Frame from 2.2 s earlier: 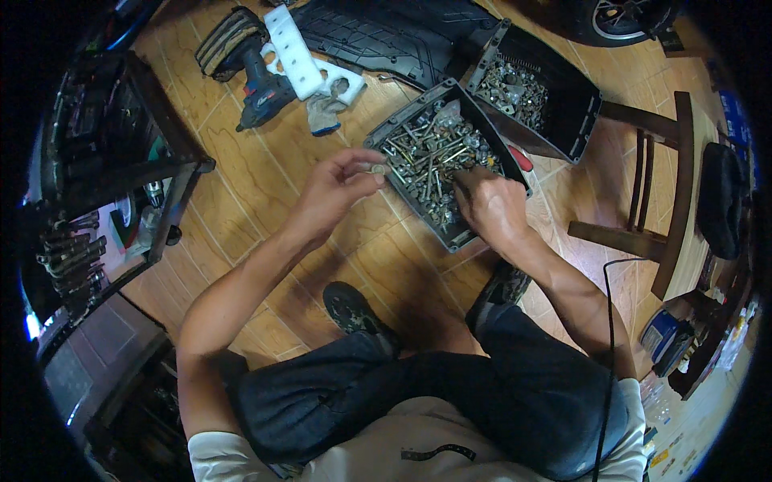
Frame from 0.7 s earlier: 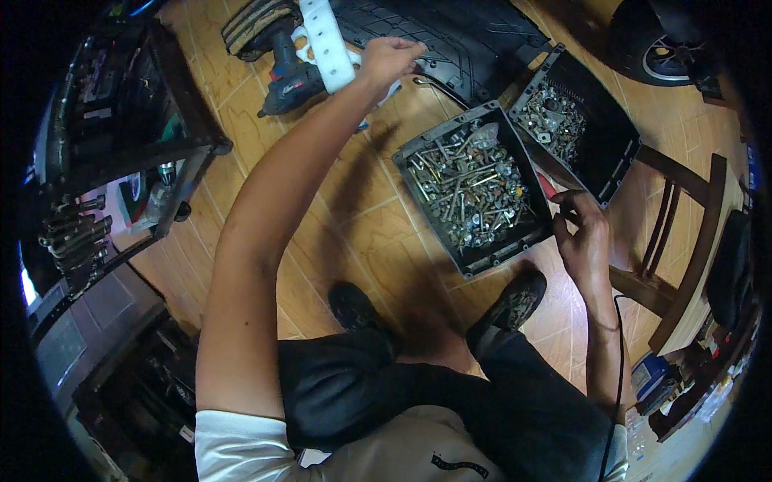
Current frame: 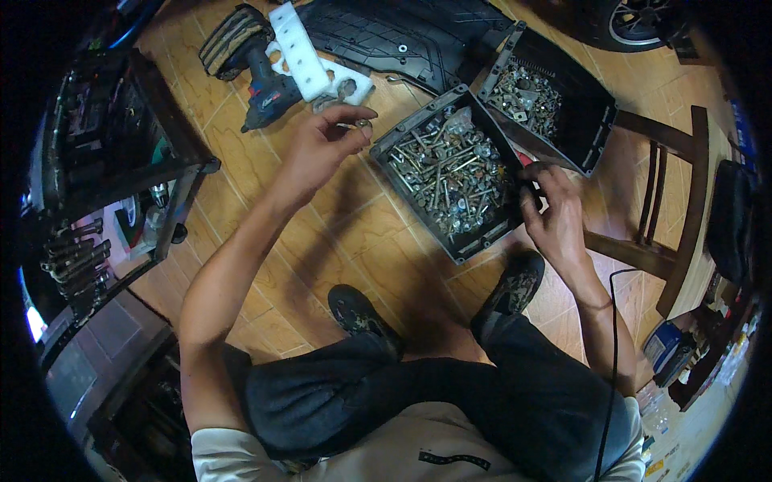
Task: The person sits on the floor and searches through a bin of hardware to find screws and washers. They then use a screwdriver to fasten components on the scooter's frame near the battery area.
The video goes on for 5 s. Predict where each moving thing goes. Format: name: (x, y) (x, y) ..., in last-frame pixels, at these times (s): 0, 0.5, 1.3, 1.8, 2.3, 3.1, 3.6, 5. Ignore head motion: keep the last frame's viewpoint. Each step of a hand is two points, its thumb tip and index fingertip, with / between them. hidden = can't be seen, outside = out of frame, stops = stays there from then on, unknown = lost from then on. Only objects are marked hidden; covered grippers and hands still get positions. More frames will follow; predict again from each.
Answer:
black plastic bin of long bolts: (451, 172) (455, 169) (483, 174) (477, 170) stops
small metal washer: (363, 123) (373, 135) (383, 136) hidden hidden hidden hidden (466, 187)
left hand: (370, 133)/(372, 116) (379, 146)/(381, 128) (386, 147)/(393, 130) (486, 153)/(487, 144) (454, 137)/(449, 146) (432, 161)/(426, 171) (432, 165)/(439, 164) (458, 187)/(471, 176)
right hand: (528, 197)/(527, 177) (474, 212)/(483, 184) (407, 250)/(411, 211) (437, 269)/(433, 241) (445, 290)/(442, 273) (484, 199)/(491, 199) (497, 203)/(494, 193) (495, 196)/(479, 185)

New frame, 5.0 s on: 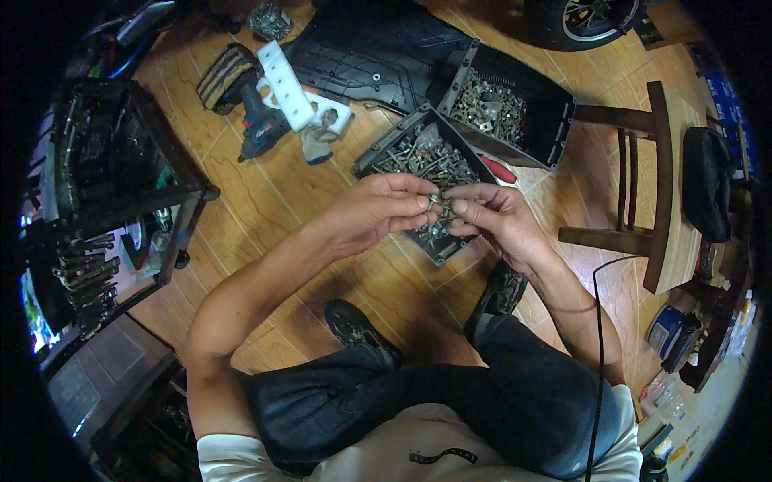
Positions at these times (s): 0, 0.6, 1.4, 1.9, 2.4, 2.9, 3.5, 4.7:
black plastic bin of long bolts: (427, 163) (429, 184) (326, 250) (236, 316) (288, 360) (290, 367) hidden hidden
small steel bolt: (445, 204) (491, 185) hidden hidden hidden hidden (560, 152) outside
left hand: (425, 199)/(437, 190) (392, 244)/(388, 217) (349, 291)/(338, 297) (275, 308)/(270, 312) (333, 364)/(326, 364) (333, 350)/(319, 344) (301, 394)/(293, 388) outside
right hand: (457, 203)/(445, 196) (512, 180)/(493, 174) (624, 113)/(608, 108) (591, 119)/(580, 113) (594, 126)/(587, 131) (592, 119)/(585, 123) (590, 144)/(571, 130) outside

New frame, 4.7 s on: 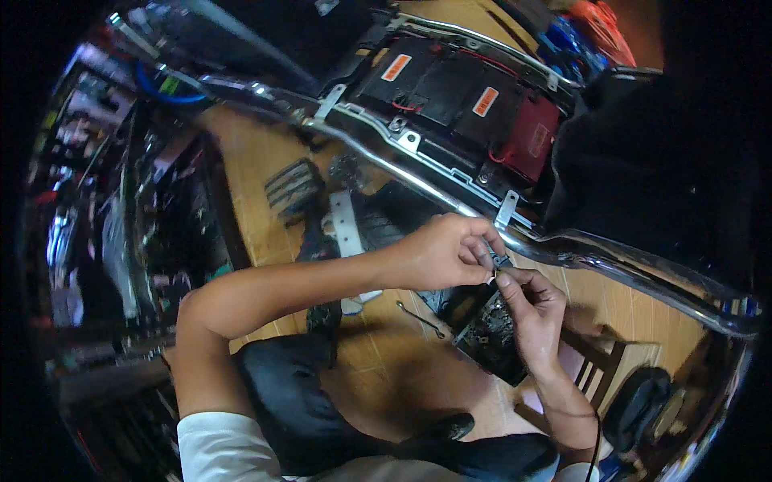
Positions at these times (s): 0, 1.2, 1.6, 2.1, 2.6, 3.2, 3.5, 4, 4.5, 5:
left hand: (490, 278)/(499, 256) (483, 228)/(506, 181) (476, 220)/(505, 175) (463, 232)/(490, 198) (478, 222)/(510, 175) (477, 210)/(511, 176) (476, 208)/(511, 178) (480, 206)/(509, 174) (485, 200)/(504, 180) (478, 204)/(508, 171)
right hand: (501, 278)/(498, 274) (526, 209)/(530, 196) (524, 208)/(530, 196) (522, 207)/(526, 196) (525, 205)/(528, 198) (529, 213)/(535, 203) (526, 206)/(529, 196) (527, 203)/(531, 203) (529, 201)/(532, 193) (529, 204)/(534, 202)

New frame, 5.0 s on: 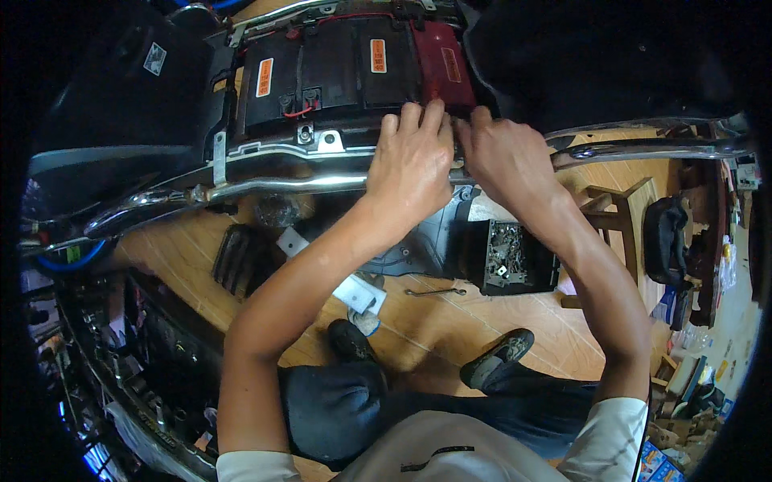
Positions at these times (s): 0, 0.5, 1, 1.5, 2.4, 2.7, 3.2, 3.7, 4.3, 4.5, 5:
left hand: (432, 169)/(441, 120) (431, 164)/(443, 123) (431, 167)/(443, 124) (470, 154)/(456, 122) (374, 9)/(364, 2) outside outside outside (424, 9)/(424, 10) (425, 21)/(426, 16) outside
right hand: (482, 140)/(484, 135) (477, 138)/(481, 131) (471, 132)/(476, 131) (438, 298)/(428, 289) outside outside (439, 9)/(447, 4) (437, 4)/(439, 1) stops

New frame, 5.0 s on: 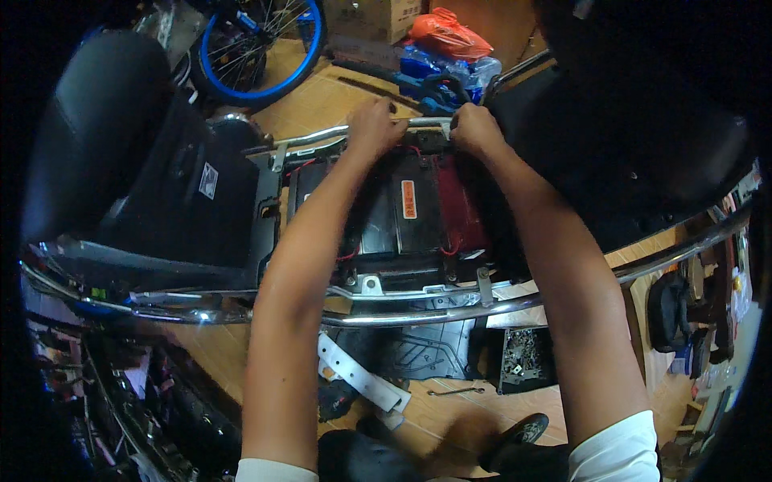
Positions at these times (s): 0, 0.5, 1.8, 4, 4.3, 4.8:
left hand: (404, 123)/(390, 110) (438, 128)/(430, 126) (447, 136)/(430, 128) (450, 111)/(426, 79) (451, 116)/(434, 93) (458, 167)/(426, 117)
right hand: (457, 128)/(458, 126) (458, 122)/(460, 119) (452, 121)/(457, 112) (460, 113)/(469, 110) (456, 112)/(465, 110) (451, 127)/(456, 124)

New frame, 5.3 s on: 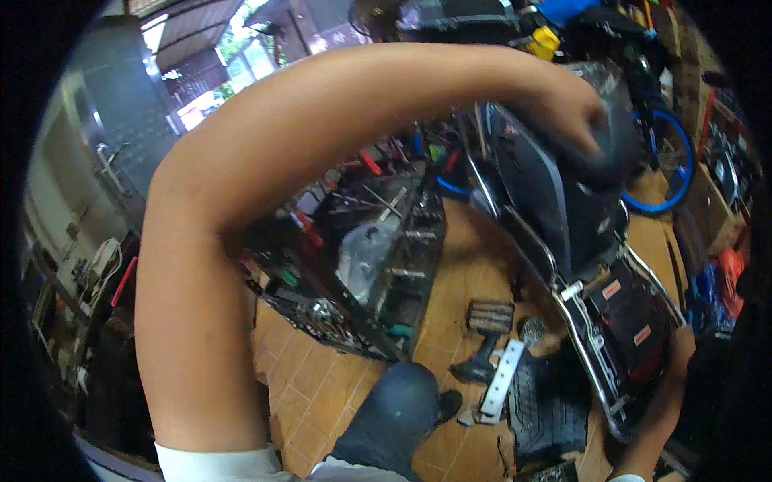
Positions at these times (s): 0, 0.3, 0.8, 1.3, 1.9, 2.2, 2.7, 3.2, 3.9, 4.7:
T-handle socket wrench: hidden hidden hidden (270, 128) (468, 57) (686, 246) (692, 310) (690, 324) (688, 309) (686, 293)
left hand: (583, 154)/(581, 122) (298, 88)/(295, 91) (278, 115)/(278, 118) (276, 106)/(272, 113) (486, 22)/(487, 34) (711, 189)/(708, 202) (690, 286)/(689, 288) (672, 330)/(680, 319) (673, 314)/(673, 304) (681, 314)/(679, 304)
right hand: (680, 327)/(684, 330) (681, 328)/(683, 329) (682, 329)/(684, 330) (681, 326)/(683, 329) (671, 287)/(675, 288) (712, 225)/(705, 245) (707, 301)/(709, 304) (709, 302)/(710, 304) (698, 291)/(710, 287) outside

